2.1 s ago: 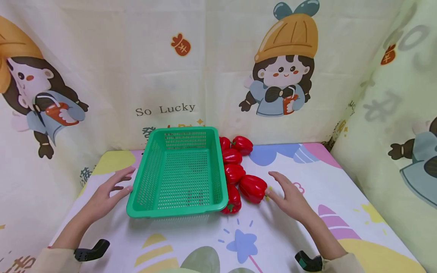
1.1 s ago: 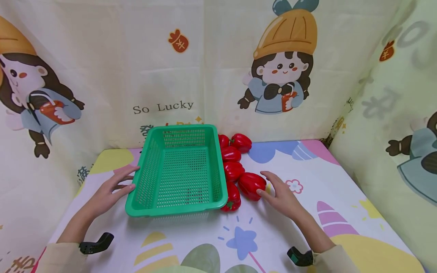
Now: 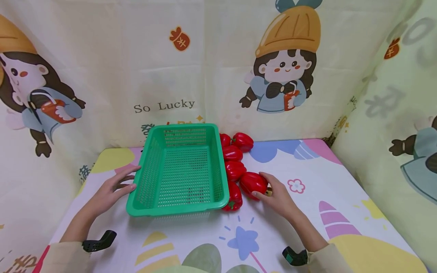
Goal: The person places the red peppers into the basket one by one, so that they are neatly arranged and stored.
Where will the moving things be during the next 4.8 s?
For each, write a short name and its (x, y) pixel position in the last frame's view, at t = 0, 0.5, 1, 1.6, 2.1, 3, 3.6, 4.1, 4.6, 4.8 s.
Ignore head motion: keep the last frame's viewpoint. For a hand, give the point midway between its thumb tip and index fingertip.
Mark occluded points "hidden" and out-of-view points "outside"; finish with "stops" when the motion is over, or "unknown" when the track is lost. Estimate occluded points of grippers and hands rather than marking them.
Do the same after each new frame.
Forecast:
red bell pepper: (253, 184) (255, 182) (256, 178) (256, 176) (256, 174) (253, 168) (249, 164) (248, 163) stops
right hand: (256, 185) (259, 182) (259, 178) (259, 176) (260, 174) (257, 168) (253, 163) (251, 162) (250, 161) (248, 161)

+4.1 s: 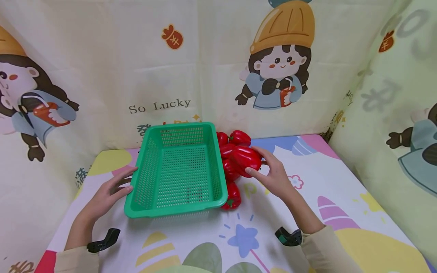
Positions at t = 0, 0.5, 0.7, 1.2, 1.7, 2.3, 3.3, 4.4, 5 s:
red bell pepper: (245, 161) (243, 160) (242, 160) (236, 160) (231, 159) (228, 156) (222, 157) (218, 159) (214, 160)
right hand: (249, 160) (247, 159) (245, 158) (240, 158) (234, 158) (232, 156) (226, 156) (221, 157) (217, 157)

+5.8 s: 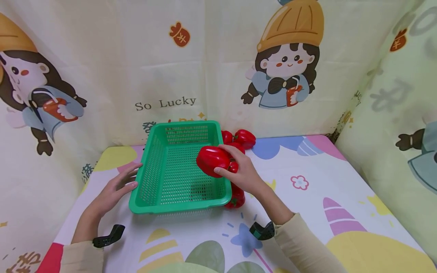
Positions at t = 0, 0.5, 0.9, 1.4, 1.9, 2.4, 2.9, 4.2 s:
red bell pepper: (213, 161) (211, 162) (209, 162) (207, 164) (206, 167) (205, 168) (204, 170) (201, 186)
right hand: (216, 159) (213, 160) (211, 161) (209, 162) (208, 165) (206, 168) stops

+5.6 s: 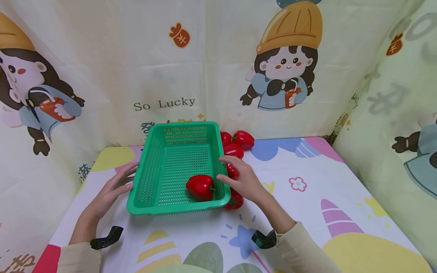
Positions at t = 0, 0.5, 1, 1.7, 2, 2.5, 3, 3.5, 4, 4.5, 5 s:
right hand: (218, 169) (223, 169) (228, 170) (231, 171) (231, 171) (234, 173) (234, 176) (234, 178) (235, 179) stops

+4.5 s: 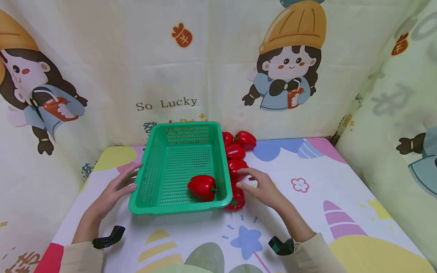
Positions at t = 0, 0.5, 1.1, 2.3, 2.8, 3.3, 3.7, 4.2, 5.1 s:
right hand: (237, 181) (238, 183) (237, 187) (235, 192) (235, 192) (234, 193) (232, 194) (232, 197) (236, 195)

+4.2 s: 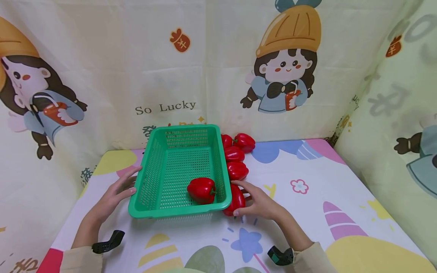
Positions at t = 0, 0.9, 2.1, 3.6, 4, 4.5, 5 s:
red bell pepper: (234, 199) (237, 197) (241, 193) (243, 191) stops
right hand: (231, 199) (235, 197) (241, 191) (243, 190) stops

